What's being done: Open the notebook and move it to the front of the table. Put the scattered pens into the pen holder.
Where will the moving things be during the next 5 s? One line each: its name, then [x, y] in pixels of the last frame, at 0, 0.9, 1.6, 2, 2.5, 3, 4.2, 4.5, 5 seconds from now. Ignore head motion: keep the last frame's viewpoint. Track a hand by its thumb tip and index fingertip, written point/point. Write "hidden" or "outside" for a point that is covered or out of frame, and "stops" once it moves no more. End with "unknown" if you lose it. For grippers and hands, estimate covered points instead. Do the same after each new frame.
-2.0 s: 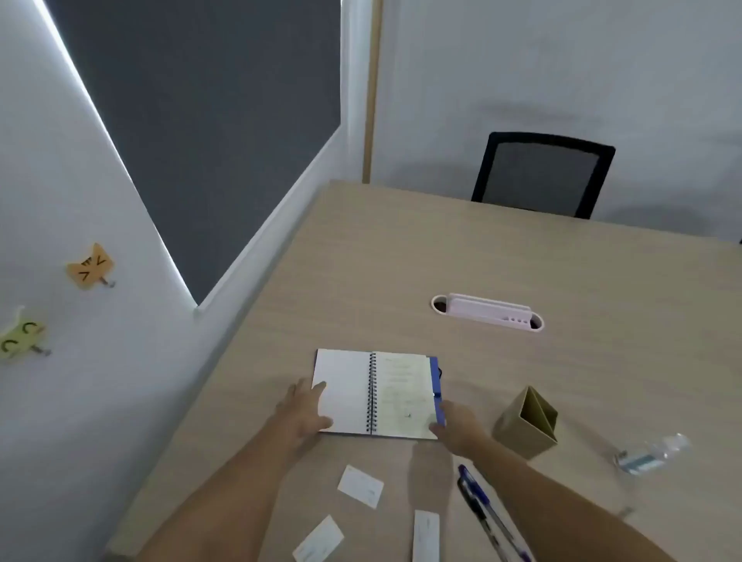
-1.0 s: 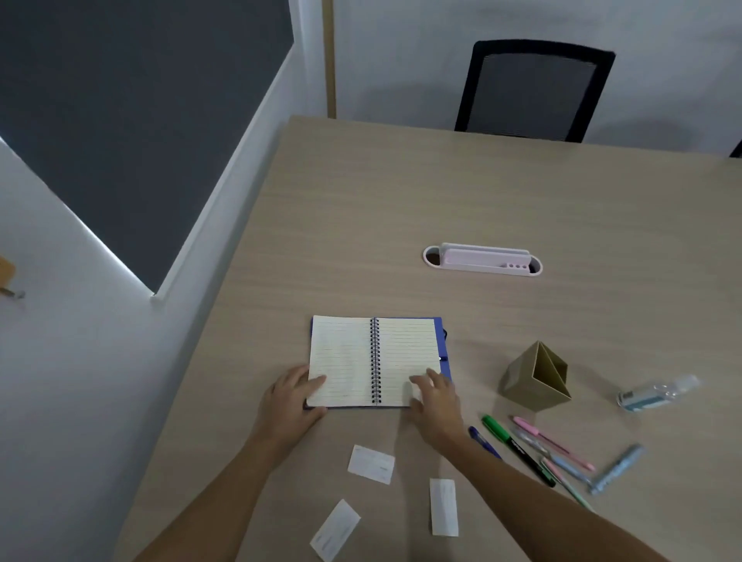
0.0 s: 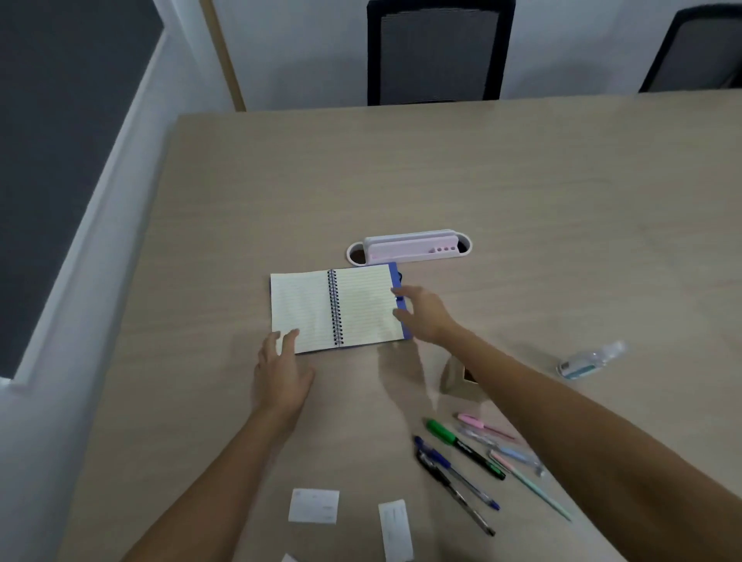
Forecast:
blue spiral notebook: [336, 307] [364, 312] stops
dark blue ballpoint pen: [456, 473] [456, 473] [543, 380] [637, 375] stops
black ballpoint pen: [453, 491] [453, 491] [453, 491] [465, 516] [494, 362] [473, 367] hidden hidden [454, 364]
green-capped marker: [464, 448] [464, 448] [464, 448] [464, 448] [464, 448] [464, 448] [498, 366] [480, 362] [471, 370]
pink pen: [487, 428] [487, 428] [487, 428] [474, 423] [538, 390] [525, 355] stops
light blue patterned pen: [566, 433] [553, 441] [520, 353] [531, 349] stops
slim gray-blue pen: [502, 448] [502, 448] [502, 448] [502, 448] [502, 448] [502, 448] [569, 399] [584, 347] [522, 348]
left hand: [309, 373]/[297, 338] [440, 438]/[441, 434] [478, 364]/[470, 348] [452, 466]/[431, 451] [477, 354]/[471, 336] [481, 369]/[469, 346] [494, 361]/[488, 345] [493, 363]/[488, 353] [506, 444]/[506, 420]
right hand: [398, 310]/[396, 289] [581, 442]/[582, 444] [505, 353]/[496, 348] [494, 420]/[488, 408] [545, 403]/[545, 397] [534, 348]/[529, 351] [564, 390]/[561, 371] [592, 332]/[587, 327] [513, 350]/[503, 322]

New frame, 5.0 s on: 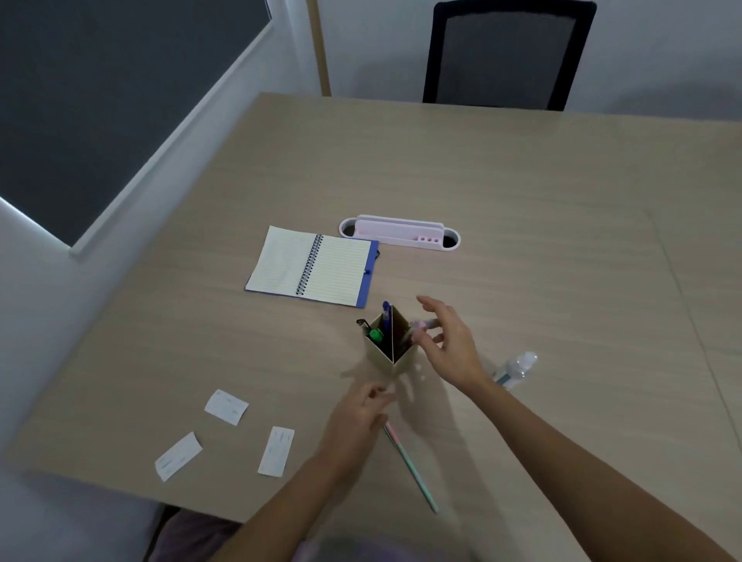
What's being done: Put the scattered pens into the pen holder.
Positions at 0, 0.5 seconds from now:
teal and pink pen: [410, 466] [395, 455]
left hand: [385, 410]/[396, 391] [362, 445]/[358, 439]
right hand: [415, 326]/[415, 300] [414, 365]/[385, 325]

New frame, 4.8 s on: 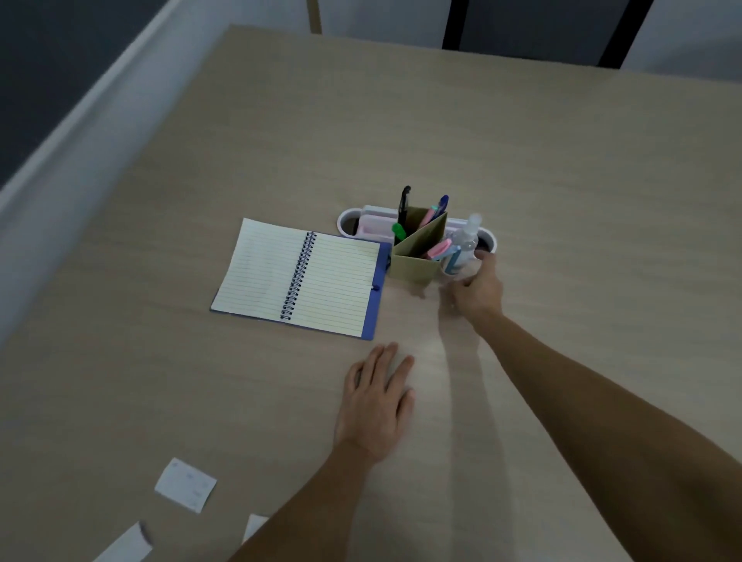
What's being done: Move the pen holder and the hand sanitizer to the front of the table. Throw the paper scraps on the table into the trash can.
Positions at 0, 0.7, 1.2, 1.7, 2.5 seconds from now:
short white paper scrap: [185, 484] [185, 484] [185, 484] [181, 481] outside
white paper scrap: [125, 546] outside outside outside outside
long white paper scrap: [254, 527] [254, 527] [253, 550] [212, 494] outside
left hand: [408, 391]/[408, 359] [128, 515]/[66, 510] outside outside outside
right hand: [446, 277]/[470, 256] [306, 514]/[320, 478] outside/[236, 538] [202, 519]/[162, 486] outside

